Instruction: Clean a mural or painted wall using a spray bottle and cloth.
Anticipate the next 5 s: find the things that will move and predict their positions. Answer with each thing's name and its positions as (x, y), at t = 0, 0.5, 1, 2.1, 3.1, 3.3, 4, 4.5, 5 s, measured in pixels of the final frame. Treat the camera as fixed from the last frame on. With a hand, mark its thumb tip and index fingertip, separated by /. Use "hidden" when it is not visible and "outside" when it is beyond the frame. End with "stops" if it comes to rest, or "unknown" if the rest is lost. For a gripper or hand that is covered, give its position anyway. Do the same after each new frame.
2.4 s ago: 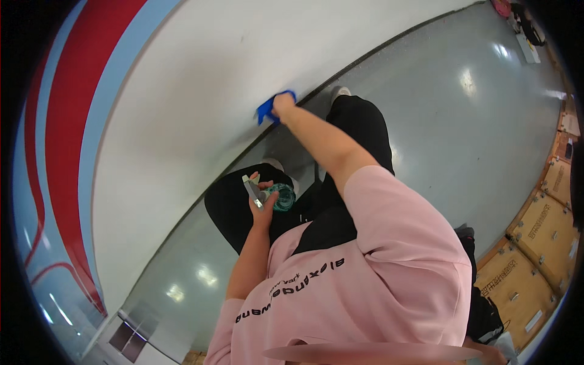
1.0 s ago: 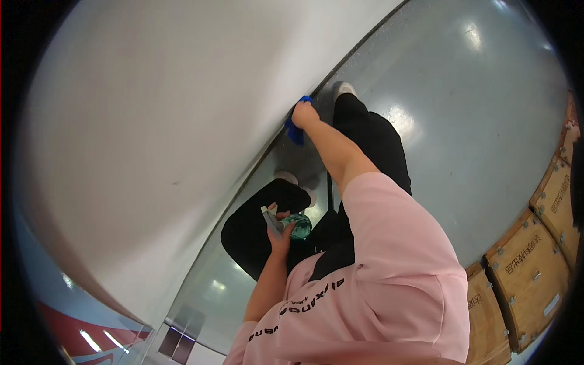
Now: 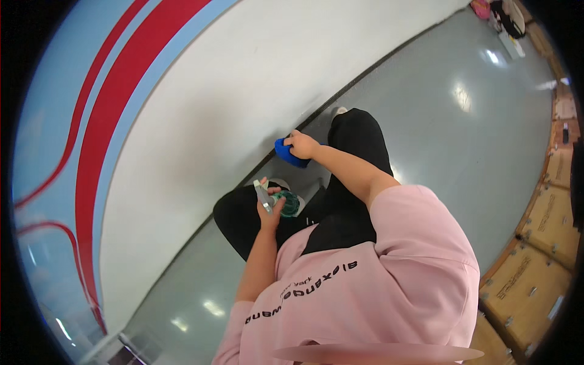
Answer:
blue cleaning cloth: (288, 152) (280, 161) (281, 155) (122, 4) (143, 43) (107, 139) (227, 43) (225, 54) (212, 92)
green spray bottle with grey trigger: (278, 201) (287, 190) (290, 183) (270, 184) (280, 189) (279, 189) stops
left hand: (281, 199)/(262, 179) (292, 190)/(280, 170) (295, 183)/(278, 163) (264, 182)/(246, 171) (283, 185)/(261, 166) (282, 186)/(261, 166) (280, 189)/(259, 168) (281, 188)/(263, 167) (280, 190)/(259, 170)
right hand: (289, 150)/(283, 146) (281, 156)/(269, 152) (278, 156)/(273, 145) (53, 106)/(44, 104) (93, 93)/(76, 92) (102, 164)/(91, 171) (239, 49)/(220, 53) (226, 69)/(215, 59) (225, 99)/(212, 99)

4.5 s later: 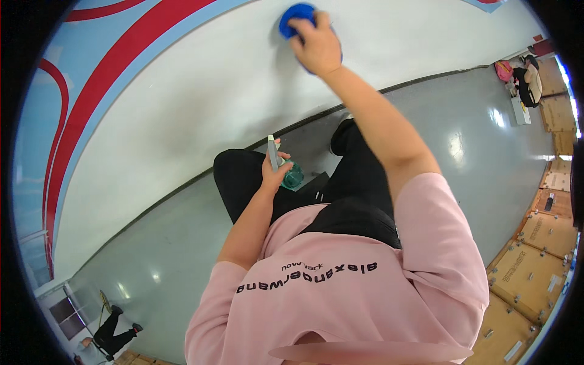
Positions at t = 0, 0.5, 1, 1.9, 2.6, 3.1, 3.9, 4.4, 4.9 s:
blue cleaning cloth: (300, 23) (278, 47) (298, 96) (258, 104) (263, 118) (263, 121) (290, 147) (295, 146) (288, 153)
green spray bottle with grey trigger: (286, 168) (283, 168) (284, 169) (284, 170) (278, 182) (281, 178) (281, 177) (271, 176) (273, 175)
left hand: (289, 165)/(277, 140) (287, 166)/(273, 142) (288, 168)/(275, 143) (288, 168)/(271, 144) (281, 181)/(257, 161) (282, 176)/(259, 159) (286, 180)/(274, 152) (270, 171)/(253, 150) (272, 171)/(259, 148)
right hand: (295, 36)/(291, 23) (286, 59)/(277, 53) (297, 102)/(292, 98) (262, 112)/(255, 108) (266, 124)/(260, 122) (266, 128)/(262, 127) (290, 141)/(278, 129) (306, 130)/(300, 135) (293, 153)/(285, 146)

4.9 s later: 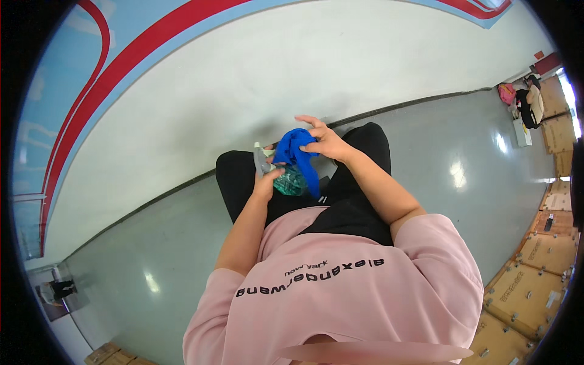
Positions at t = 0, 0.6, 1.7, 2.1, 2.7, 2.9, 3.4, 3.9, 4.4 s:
blue cleaning cloth: (297, 153) outside outside outside (150, 20) outside (202, 7) outside outside
green spray bottle with grey trigger: (280, 174) (290, 174) (290, 173) (291, 173) (288, 173) (291, 172) (292, 172) (290, 173) (289, 176)
left hand: (280, 170)/(269, 148) (290, 175)/(281, 149) (294, 175)/(285, 149) (296, 176)/(288, 148) (294, 173)/(280, 148) (294, 173)/(283, 147) (296, 175)/(284, 147) (295, 175)/(284, 148) (291, 177)/(282, 151)
right hand: (302, 152)/(294, 145) outside outside outside (96, 18)/(91, 18) unknown

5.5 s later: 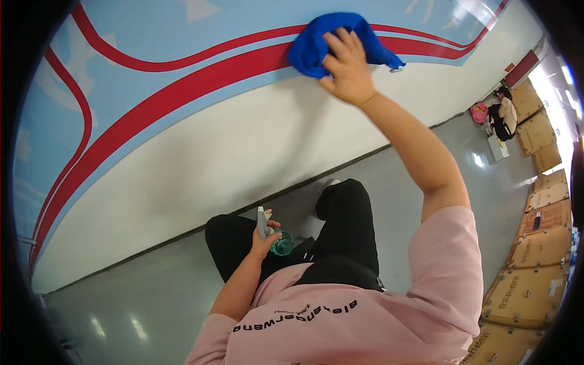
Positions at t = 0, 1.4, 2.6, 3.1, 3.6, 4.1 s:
blue cleaning cloth: (334, 44) (335, 74) (334, 107) (347, 94) (225, 127) (176, 82)
right hand: (321, 70)/(322, 53) (320, 91)/(323, 87) (330, 116)/(336, 107) (328, 100)/(340, 84) (225, 137)/(212, 134) (179, 107)/(164, 82)

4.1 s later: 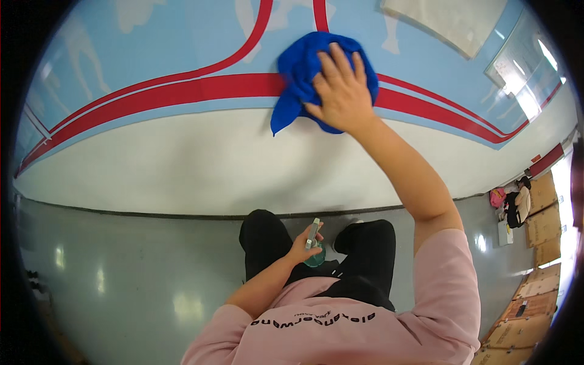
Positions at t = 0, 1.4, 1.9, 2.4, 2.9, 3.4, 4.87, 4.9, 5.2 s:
blue cleaning cloth: (319, 78) (452, 96) (435, 96) (272, 88) (353, 94) (475, 113) (341, 93) (333, 93) (260, 105)
green spray bottle with grey trigger: (314, 248) (309, 248) (308, 248) (310, 247) (304, 247) (300, 249) (307, 246) stops
left hand: (318, 249)/(318, 222) (312, 249)/(309, 224) (313, 250)/(312, 225) (313, 249)/(310, 224) (307, 248)/(302, 224) (303, 249)/(298, 226) (310, 249)/(309, 224) stops
right hand: (309, 99)/(312, 72) (446, 105)/(456, 96) (427, 99)/(445, 91) (259, 115)/(248, 88) (345, 112)/(336, 95) (474, 108)/(487, 104) (320, 108)/(331, 92) (311, 111)/(320, 93) (246, 125)/(231, 106)

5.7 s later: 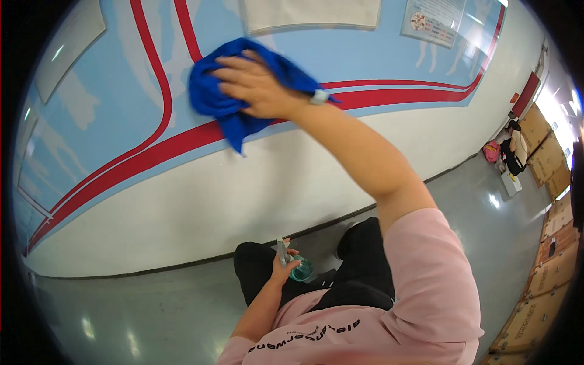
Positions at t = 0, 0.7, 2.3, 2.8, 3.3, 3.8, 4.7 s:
blue cleaning cloth: (242, 87) outside outside (159, 157) (90, 96) (102, 146) (135, 149)
left hand: (297, 263)/(285, 240) (297, 263)/(288, 240) (305, 262)/(297, 236) (303, 261)/(293, 236) (306, 261)/(295, 236) (305, 259)/(292, 234) (298, 260)/(283, 237)
right hand: (236, 103)/(222, 92) outside unknown

